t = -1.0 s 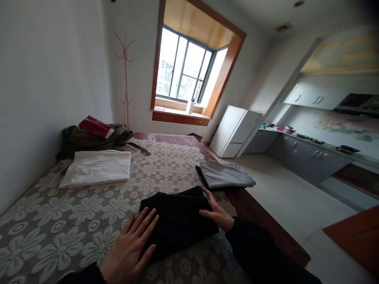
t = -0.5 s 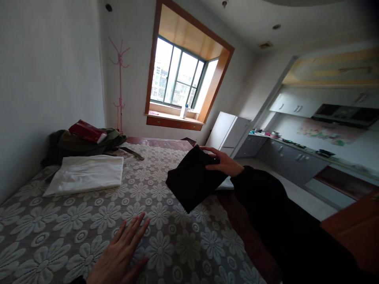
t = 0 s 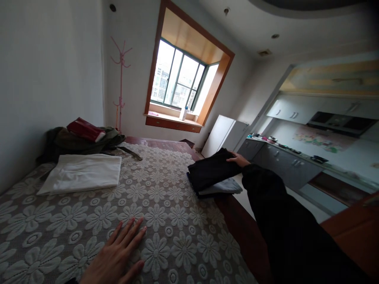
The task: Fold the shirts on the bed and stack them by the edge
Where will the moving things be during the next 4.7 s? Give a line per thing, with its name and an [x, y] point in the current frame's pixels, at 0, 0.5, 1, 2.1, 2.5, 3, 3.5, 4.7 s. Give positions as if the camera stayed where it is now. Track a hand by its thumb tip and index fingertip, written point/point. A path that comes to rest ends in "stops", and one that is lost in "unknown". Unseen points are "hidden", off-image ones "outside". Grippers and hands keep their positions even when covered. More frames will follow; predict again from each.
black folded shirt: [213, 169] [214, 176] [213, 178] [210, 179] [217, 177] [218, 180] stops
white shirt: [85, 173] [85, 173] [85, 173] [85, 173] [85, 173] [85, 173] [89, 172] [122, 208]
left hand: [140, 262]/[149, 229] [141, 261]/[150, 228] [141, 261]/[150, 228] [143, 261]/[146, 230] [143, 262]/[146, 230] [132, 227]/[132, 210] [97, 195]/[92, 184] [141, 229]/[142, 218]
right hand: [224, 161]/[223, 151] [227, 172]/[221, 164] [227, 176]/[224, 167] [203, 167]/[205, 164] [191, 173]/[192, 167] [165, 198]/[162, 183] [159, 209]/[156, 194] [162, 207]/[156, 203]

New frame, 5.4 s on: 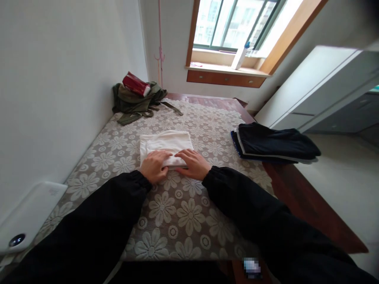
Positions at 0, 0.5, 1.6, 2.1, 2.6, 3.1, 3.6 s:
white shirt: [166, 148] [171, 147] [193, 149] [189, 106] [179, 137] stops
left hand: [165, 168]/[172, 156] [154, 160]/[141, 146] [162, 159]/[158, 148] [138, 110]/[139, 94] unknown
right hand: [174, 170]/[173, 159] [197, 136]/[194, 135] [235, 151]/[225, 144] [240, 122]/[240, 104] [221, 146]/[217, 133] [201, 136]/[202, 128] [203, 139]/[205, 131]

